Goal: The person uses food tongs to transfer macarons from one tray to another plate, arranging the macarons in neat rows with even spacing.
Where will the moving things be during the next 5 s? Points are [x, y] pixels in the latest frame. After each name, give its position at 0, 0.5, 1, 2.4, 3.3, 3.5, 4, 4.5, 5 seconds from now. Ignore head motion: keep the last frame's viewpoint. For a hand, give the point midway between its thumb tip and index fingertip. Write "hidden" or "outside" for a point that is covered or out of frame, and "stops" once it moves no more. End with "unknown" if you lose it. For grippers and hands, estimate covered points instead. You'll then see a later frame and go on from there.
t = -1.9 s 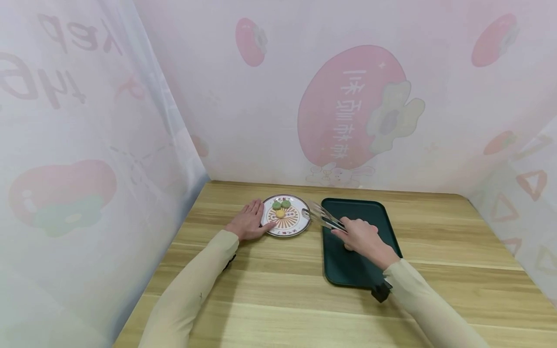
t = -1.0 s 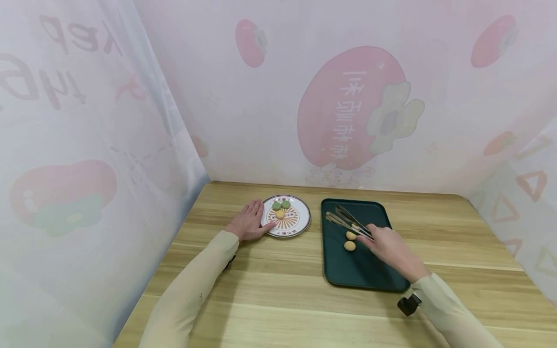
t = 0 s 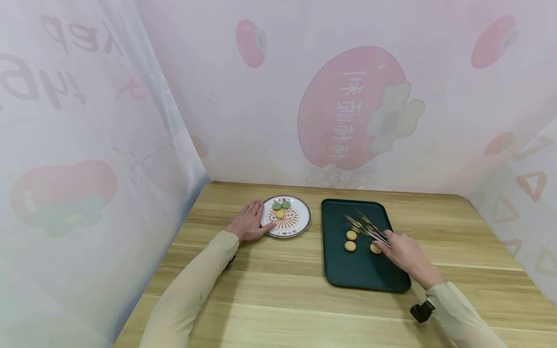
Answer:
metal food tongs: [367, 227] [370, 229] [370, 231] [364, 223] [337, 215] [332, 214] [322, 213] [312, 211] [306, 210]
yellow macaron: [357, 226] [357, 226] [359, 226] [354, 218] [326, 209] [322, 209] [312, 208] [302, 206] [297, 206]
right hand: [371, 243] [374, 245] [374, 246] [369, 239] [342, 230] [337, 229] [326, 227] [317, 225] [310, 225]

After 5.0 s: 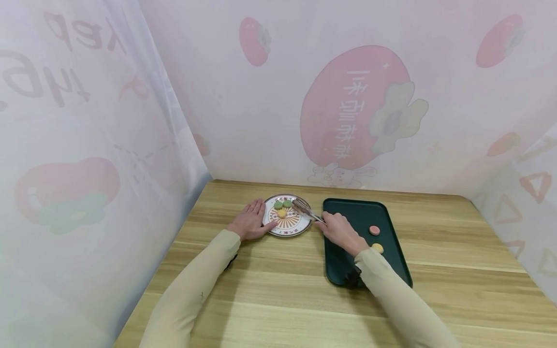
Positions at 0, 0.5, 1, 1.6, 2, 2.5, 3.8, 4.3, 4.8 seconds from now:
metal food tongs: [308, 210] [302, 210] [300, 211] [301, 209] [304, 209] [313, 212] [352, 223] [360, 231] [365, 236]
right hand: [312, 224] [307, 224] [306, 224] [307, 223] [308, 223] [318, 226] [357, 239] [365, 243] [371, 251]

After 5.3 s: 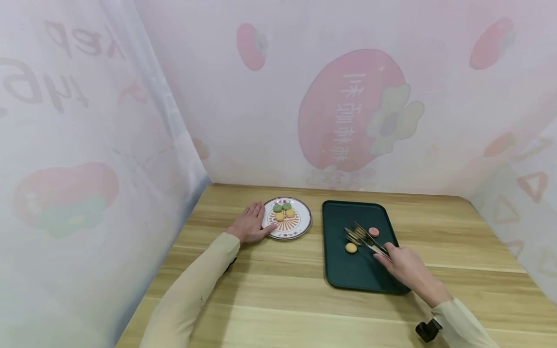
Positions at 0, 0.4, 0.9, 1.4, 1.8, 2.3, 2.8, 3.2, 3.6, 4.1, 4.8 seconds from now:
metal food tongs: [366, 240] [368, 241] [368, 240] [367, 239] [364, 236] [355, 230] [342, 225] [330, 224] [321, 222] [310, 223] [299, 224]
yellow macaron: [354, 236] [356, 234] [356, 234] [355, 232] [351, 229] [342, 223] [329, 219] [317, 217] [309, 216] [298, 217] [287, 219]
right hand: [373, 255] [374, 257] [374, 257] [372, 255] [370, 252] [359, 241] [348, 242] [337, 239] [327, 237] [316, 237] [303, 237]

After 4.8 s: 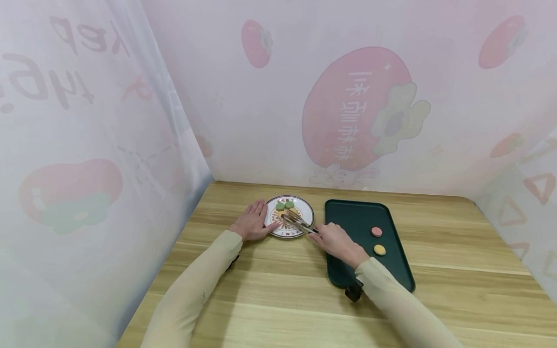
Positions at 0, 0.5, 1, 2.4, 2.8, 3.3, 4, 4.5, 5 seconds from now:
metal food tongs: [301, 223] [297, 223] [294, 224] [299, 221] [310, 218] [323, 221] [347, 229] [355, 238] [365, 245]
right hand: [306, 236] [301, 236] [299, 235] [303, 233] [315, 233] [331, 238] [353, 246] [363, 254] [373, 261]

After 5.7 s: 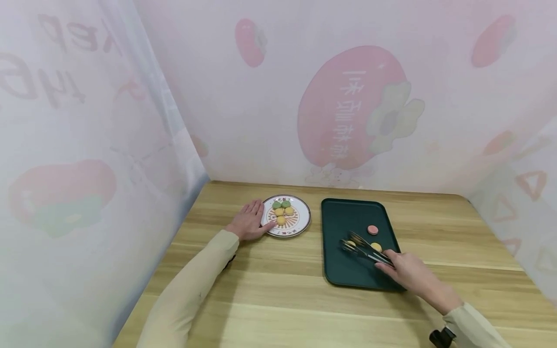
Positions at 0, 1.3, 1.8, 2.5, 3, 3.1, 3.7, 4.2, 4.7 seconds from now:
metal food tongs: [366, 248] [366, 245] [357, 236] [338, 224] [328, 220] [326, 220] [316, 218] [310, 217] [307, 217]
yellow macaron: [352, 244] [349, 238] [340, 229] [323, 219] [313, 215] [311, 215] [302, 214] [297, 214] [293, 215]
right hand: [372, 263] [372, 261] [363, 251] [344, 239] [333, 234] [332, 234] [321, 231] [315, 229] [313, 230]

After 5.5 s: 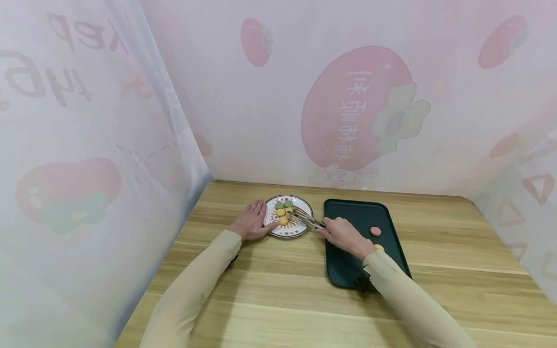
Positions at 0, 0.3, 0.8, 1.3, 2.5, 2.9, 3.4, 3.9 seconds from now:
metal food tongs: [307, 218] [307, 217] [318, 217] [331, 221] [375, 232] [388, 233] [393, 236] [393, 237]
right hand: [313, 231] [313, 230] [323, 231] [337, 236] [379, 245] [390, 244] [395, 248] [395, 251]

